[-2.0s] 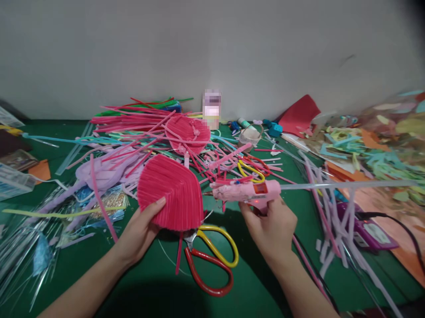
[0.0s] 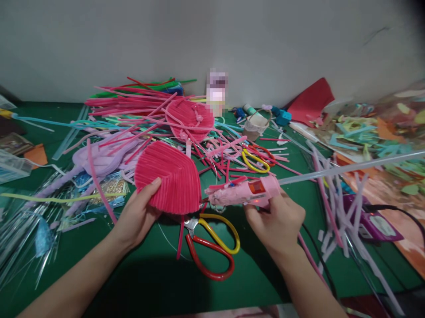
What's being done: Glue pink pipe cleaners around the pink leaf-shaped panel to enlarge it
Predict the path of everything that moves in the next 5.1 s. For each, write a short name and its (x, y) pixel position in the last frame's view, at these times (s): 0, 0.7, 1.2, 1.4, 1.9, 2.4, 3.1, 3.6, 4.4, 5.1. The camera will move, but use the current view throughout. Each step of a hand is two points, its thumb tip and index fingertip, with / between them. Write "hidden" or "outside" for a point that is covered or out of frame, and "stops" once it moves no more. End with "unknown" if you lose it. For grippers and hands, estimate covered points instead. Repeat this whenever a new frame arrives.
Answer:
pink leaf-shaped panel with handle: (169, 178) (169, 180) (171, 181) (171, 181) (170, 181) (170, 181) (143, 162) (161, 175) (168, 186) (167, 187)
pink hot glue gun: (248, 192) (251, 190) (253, 191) (255, 195) (248, 199) (248, 198) (254, 175) (252, 184) stops
left hand: (162, 178)/(167, 173) (163, 179)/(169, 173) (164, 179)/(170, 175) (162, 179)/(169, 175) (161, 178)/(169, 173) (161, 180)/(168, 176) (135, 167)/(136, 155) (154, 175)/(157, 169) (152, 172)/(164, 172) (158, 178)/(159, 178)
right hand: (255, 197)/(262, 211) (258, 195)/(264, 213) (259, 195)/(264, 214) (260, 196)/(265, 216) (257, 199)/(252, 202) (258, 197)/(249, 197) (253, 183)/(262, 185) (238, 148)/(250, 155) unknown

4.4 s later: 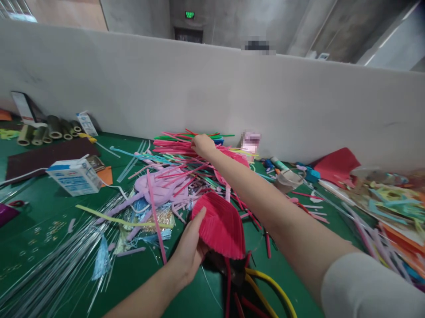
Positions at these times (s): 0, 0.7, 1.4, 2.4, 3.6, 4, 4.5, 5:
pink leaf-shaped panel with handle: (219, 226) (220, 228) (231, 248) (242, 253) (247, 249) (246, 249) (246, 248) (249, 246)
pink pipe cleaner: hidden (219, 112) (282, 288) (255, 294) (265, 293) (265, 291) (269, 288) (275, 285)
left hand: (207, 209)/(214, 210) (212, 216)/(211, 216) (230, 227)/(224, 215) (226, 262)/(232, 225) (228, 269)/(231, 223) (225, 267)/(229, 222) (223, 264)/(230, 222) (226, 260)/(231, 220)

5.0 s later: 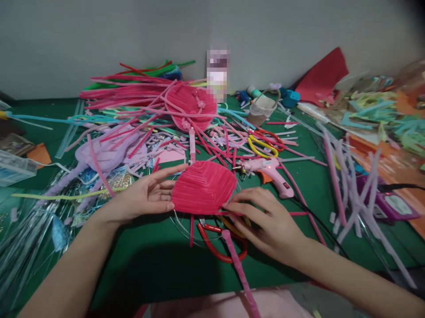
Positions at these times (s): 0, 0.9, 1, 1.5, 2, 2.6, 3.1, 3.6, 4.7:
pink leaf-shaped panel with handle: (204, 187) (196, 182) (194, 176) (194, 168) (197, 164) (196, 164) (197, 162) (197, 160) (192, 158)
pink pipe cleaner: (226, 213) (214, 220) (214, 215) (211, 208) (207, 196) stops
left hand: (177, 206)/(187, 168) (163, 204)/(176, 165) (161, 197)/(170, 155) (158, 180)/(162, 149) (161, 168)/(165, 155) (174, 174)/(172, 166) (179, 174)/(178, 177) (185, 176)/(181, 185) (195, 183)/(192, 184)
right hand: (235, 215)/(225, 208) (225, 192)/(226, 193) (223, 189)/(226, 191) (213, 200)/(222, 186) (209, 205)/(224, 185) (207, 203)/(222, 186) (206, 200)/(224, 183) (207, 200)/(225, 183) (212, 197)/(215, 186)

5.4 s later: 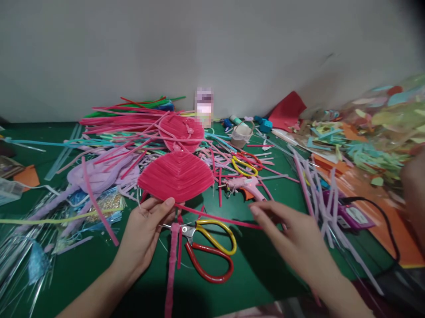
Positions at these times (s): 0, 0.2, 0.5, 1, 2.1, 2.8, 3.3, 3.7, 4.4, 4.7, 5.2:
pink hot glue gun: (246, 185) (246, 185) (246, 185) (280, 172) (229, 197) (226, 198) (231, 201) (251, 186) (252, 191) stops
pink pipe cleaner: (205, 215) (206, 218) (202, 219) (205, 217) (198, 218) (198, 218) (199, 218) (201, 217) (193, 212) (194, 209) (195, 209)
right hand: (254, 210)/(250, 211) (256, 192)/(265, 192) (242, 193)/(256, 192) (266, 182)/(292, 180) (229, 207)/(246, 208) (227, 205)/(242, 209) (234, 207)/(249, 209) (252, 194)/(267, 196) (206, 218)/(194, 215) (208, 215)/(195, 210) (206, 215)/(194, 210)

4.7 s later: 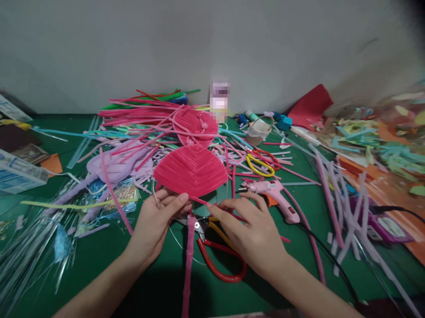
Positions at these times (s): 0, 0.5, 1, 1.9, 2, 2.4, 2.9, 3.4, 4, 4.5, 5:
pink leaf-shaped panel with handle: (190, 171) (191, 171) (191, 171) (201, 175) (201, 175) (193, 171) (186, 168) (188, 168) stops
pink hot glue gun: (272, 193) (272, 193) (272, 193) (272, 193) (272, 193) (272, 193) (270, 188) (273, 179) stops
pink pipe cleaner: (209, 205) (209, 205) (210, 206) (219, 228) (223, 234) (218, 225) (213, 214) stops
left hand: (191, 194)/(188, 191) (193, 196)/(189, 189) (194, 198)/(189, 185) (198, 202)/(193, 186) (198, 202)/(193, 187) (192, 198)/(188, 189) (187, 192)/(184, 187) (188, 194)/(185, 187) stops
right hand: (223, 213)/(209, 207) (221, 212)/(209, 206) (221, 212)/(208, 206) (228, 200)/(235, 190) (228, 202)/(234, 192) (260, 186)/(262, 178) (270, 193)/(283, 192) (263, 191)/(286, 192) stops

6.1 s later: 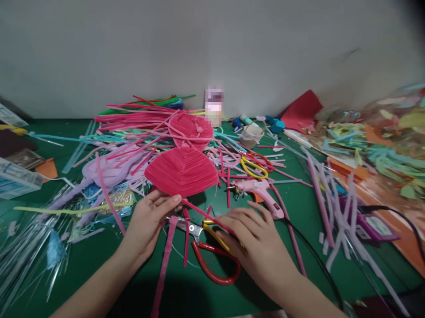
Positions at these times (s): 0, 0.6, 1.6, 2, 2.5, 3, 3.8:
pink pipe cleaner: (209, 217) (210, 200) (213, 194) (213, 194) (212, 195) (210, 193) (206, 190)
right hand: (222, 232)/(217, 226) (246, 196)/(233, 197) (249, 186)/(236, 191) (252, 184)/(236, 189) (252, 184)/(233, 189) (246, 186)/(229, 187) (249, 183)/(224, 183)

